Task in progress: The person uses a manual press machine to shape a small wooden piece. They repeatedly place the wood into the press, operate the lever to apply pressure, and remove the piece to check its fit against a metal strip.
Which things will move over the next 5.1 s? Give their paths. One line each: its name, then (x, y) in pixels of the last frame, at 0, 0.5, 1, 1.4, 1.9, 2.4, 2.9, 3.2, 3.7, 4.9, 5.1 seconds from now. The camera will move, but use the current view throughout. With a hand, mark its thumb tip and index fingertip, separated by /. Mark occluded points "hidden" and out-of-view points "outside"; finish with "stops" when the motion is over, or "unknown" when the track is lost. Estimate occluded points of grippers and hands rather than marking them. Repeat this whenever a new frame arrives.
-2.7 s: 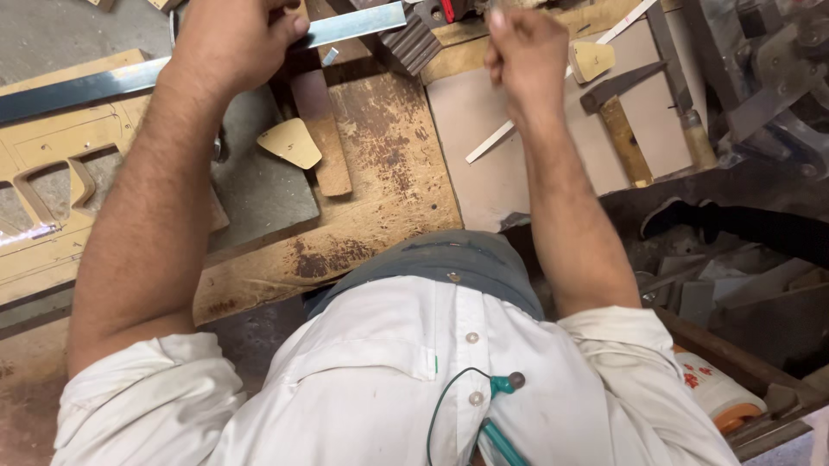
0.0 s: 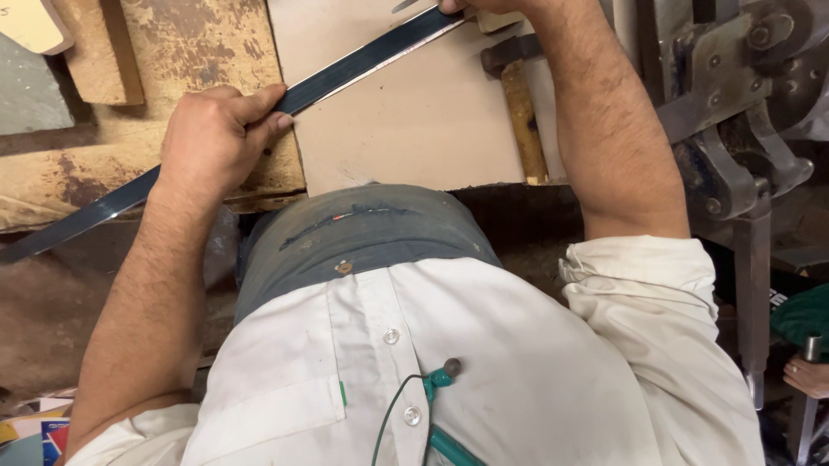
long blue steel strip: (266, 115) (268, 114) (274, 110) (273, 109) (268, 114) (176, 166) (181, 169) (183, 168) (183, 168) (191, 149) (193, 149)
thin needle file: hidden hidden hidden (403, 80) (422, 56) (416, 60) (414, 59) (413, 57) (421, 57) (323, 92) (325, 95)
left hand: (291, 120)/(280, 89) (290, 120)/(278, 90) (292, 121)/(280, 90) (290, 120)/(278, 89) (291, 127)/(278, 85) (295, 120)/(293, 94) (299, 122)/(295, 99) (302, 122)/(299, 104) (302, 122)/(297, 108) (310, 115)/(306, 94) (311, 118)/(309, 95)

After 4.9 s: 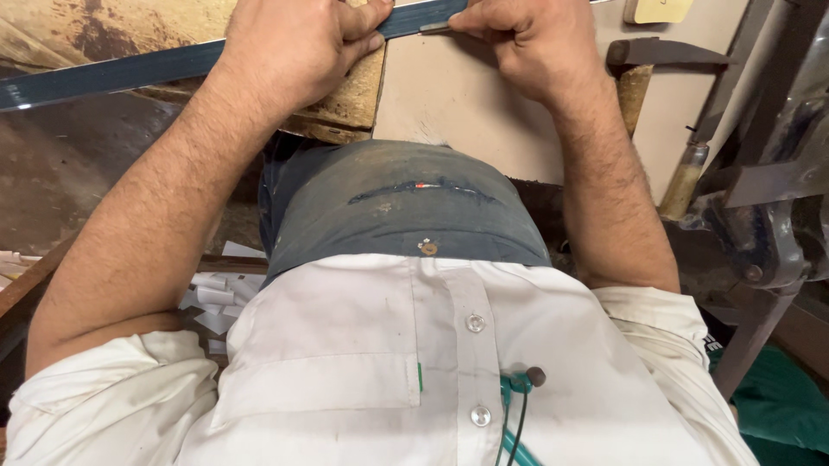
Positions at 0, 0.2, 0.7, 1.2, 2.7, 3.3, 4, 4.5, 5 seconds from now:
long blue steel strip: (227, 58) (229, 58) (228, 61) (232, 67) (437, 10) outside (622, 41) hidden hidden
thin needle file: (447, 26) (445, 30) (444, 33) hidden (443, 96) stops
left hand: (386, 43)/(384, 12) (387, 46)/(388, 14) (387, 46)/(387, 18) (384, 43)/(382, 11) (341, 99)/(329, 60) (145, 291)/(7, 300) outside outside unknown
right hand: (492, 18)/(462, 22) (481, 21)/(462, 24) (478, 22)/(462, 26) (517, 4)/outside (394, 168)/(404, 150) (416, 122)/(414, 115) (628, 8)/(689, 29) outside unknown

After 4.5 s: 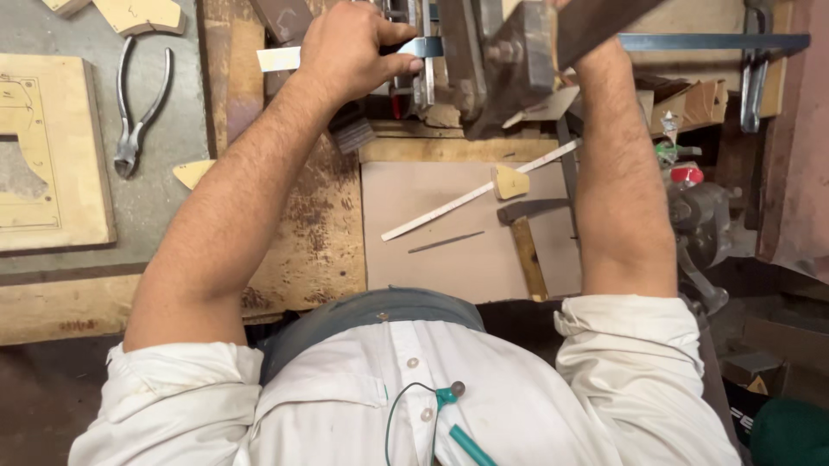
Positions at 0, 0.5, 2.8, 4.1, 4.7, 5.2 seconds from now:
long blue steel strip: (628, 43) (524, 3) hidden hidden hidden hidden
short blue steel strip: hidden hidden (412, 166) (453, 173) stops
small pale wooden piece: (512, 181) (512, 181) (512, 181) (509, 157) stops
dark metal press lever: (609, 19) (645, 12) hidden hidden hidden hidden
left hand: (420, 67)/(414, 27) (432, 30)/(423, 1) (393, 187)/(401, 173) (444, 182)/(437, 176) stops
right hand: (536, 26)/(548, 22) (702, 103)/(716, 107) (551, 98)/(562, 92) (497, 185)/(497, 168) stops

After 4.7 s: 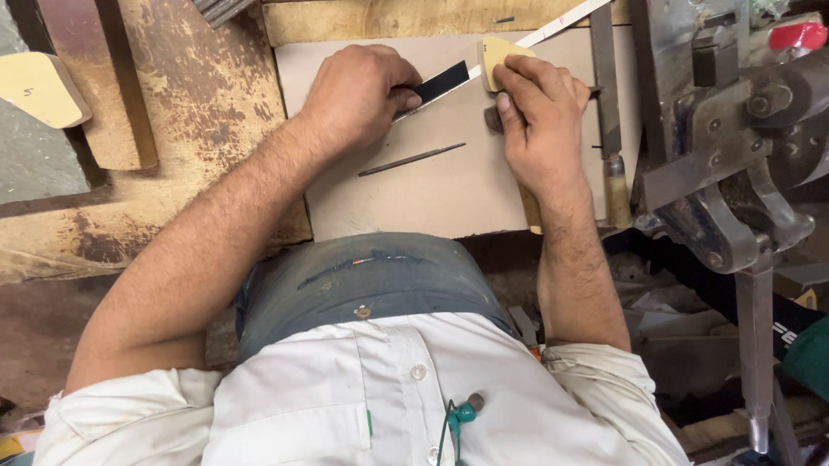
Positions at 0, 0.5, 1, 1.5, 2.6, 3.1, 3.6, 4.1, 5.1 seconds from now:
short blue steel strip: (421, 93) (417, 95) (413, 97) (408, 108) (315, 241) stops
small pale wooden piece: (505, 60) (503, 60) (500, 61) (497, 77) (540, 96) stops
left hand: (417, 99)/(412, 88) (412, 101)/(411, 86) (413, 99)/(410, 88) (402, 110)/(400, 98) (421, 203)/(424, 158) (409, 140)/(413, 117) outside outside unknown
right hand: (501, 99)/(497, 72) (499, 98)/(494, 73) (497, 99)/(493, 74) (506, 88)/(514, 59) (571, 147)/(586, 143) (367, 94)/(346, 30) unknown

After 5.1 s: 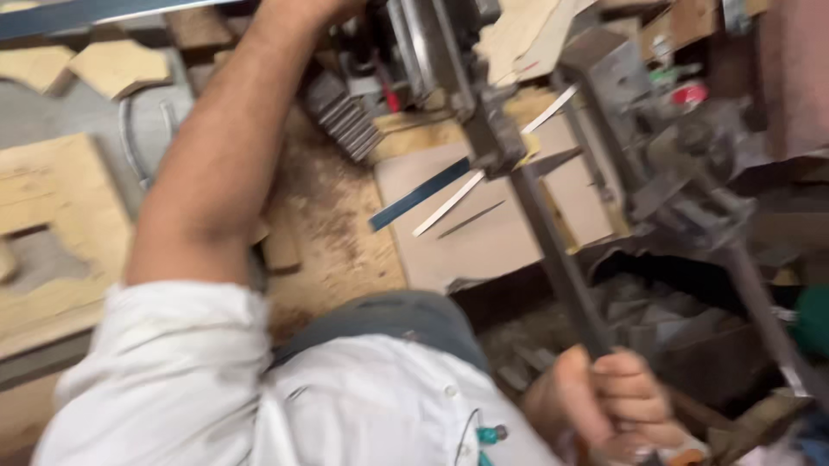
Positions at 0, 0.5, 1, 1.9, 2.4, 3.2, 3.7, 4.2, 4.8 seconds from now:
long blue steel strip: hidden hidden (13, 70) (507, 134) (513, 121) (504, 127) (505, 133) (534, 134) (514, 128)
short blue steel strip: (421, 193) (421, 193) (421, 193) (402, 177) (389, 179) (364, 183) (352, 190) (354, 186) (361, 171)
dark metal press lever: (560, 265) hidden hidden hidden hidden (583, 1) stops

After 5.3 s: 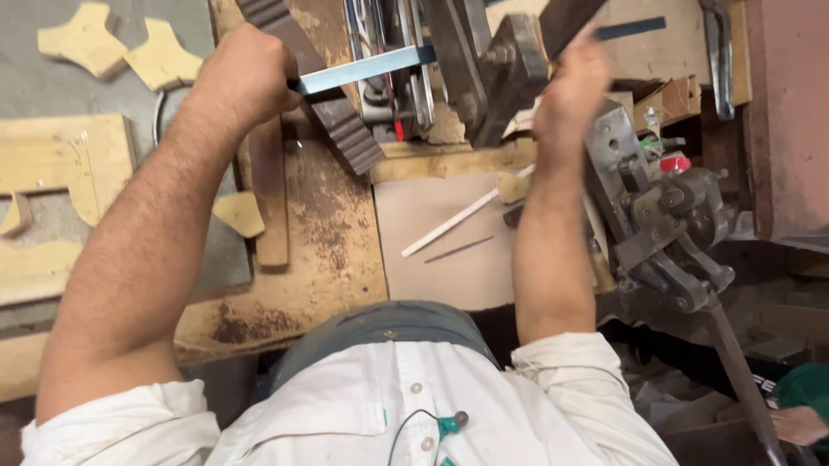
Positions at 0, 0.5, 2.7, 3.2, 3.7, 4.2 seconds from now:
long blue steel strip: (430, 53) (496, 27) hidden hidden (642, 61) hidden
short blue steel strip: (356, 71) (344, 55) (343, 196) (367, 183) stops
short blue steel strip: hidden hidden (343, 192) (365, 176) stops
narrow white strip: (486, 201) (486, 201) (486, 201) (478, 172) (315, 85) hidden
small pale wooden piece: (513, 188) (513, 188) (513, 188) (500, 180) (455, 197) (439, 171)
dark metal press lever: (571, 19) (656, 127) hidden hidden hidden hidden
left hand: (286, 102)/(288, 79) (285, 84)/(286, 57) (313, 230)/(294, 212) (418, 203)/(414, 191) (170, 117)/(156, 106) (273, 113)/(270, 108)
right hand: (572, 39)/(560, 34) (812, 142)/(803, 162) (551, 108)/(560, 106) (479, 193)/(502, 176) (442, 215)/(455, 187) (436, 199)/(455, 168)

